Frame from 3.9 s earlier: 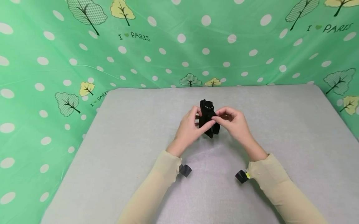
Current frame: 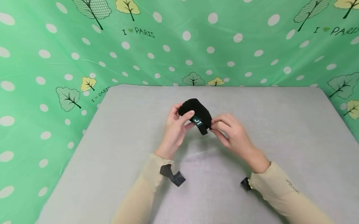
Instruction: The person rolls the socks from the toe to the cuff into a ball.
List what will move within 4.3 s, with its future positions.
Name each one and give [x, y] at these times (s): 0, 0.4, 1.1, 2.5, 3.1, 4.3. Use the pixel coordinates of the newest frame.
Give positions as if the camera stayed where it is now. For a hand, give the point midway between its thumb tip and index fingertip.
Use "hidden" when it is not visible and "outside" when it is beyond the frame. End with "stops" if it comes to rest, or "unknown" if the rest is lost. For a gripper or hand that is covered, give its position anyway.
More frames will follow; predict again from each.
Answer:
left hand: [187, 109] [191, 112] [192, 113] [194, 112] [194, 110] [201, 113]
right hand: [209, 129] [209, 123] [208, 126] [210, 124] [206, 131] [210, 116]

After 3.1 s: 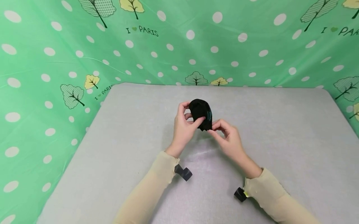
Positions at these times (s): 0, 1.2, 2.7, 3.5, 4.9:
right hand: [209, 131] [213, 116] [212, 121] [209, 131] [210, 130]

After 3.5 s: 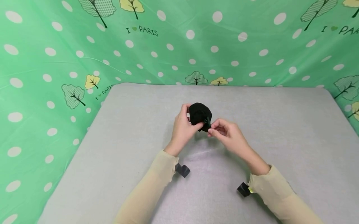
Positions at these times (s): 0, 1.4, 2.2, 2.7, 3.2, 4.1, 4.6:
bundle of black socks: [200, 116] [202, 112] [213, 119] [218, 120] [216, 120] [205, 122] [209, 125]
left hand: [198, 115] [199, 114] [206, 119] [205, 121] [206, 123] [198, 121] [205, 120]
right hand: [209, 131] [210, 130] [213, 115] [217, 116] [215, 116] [219, 130] [219, 124]

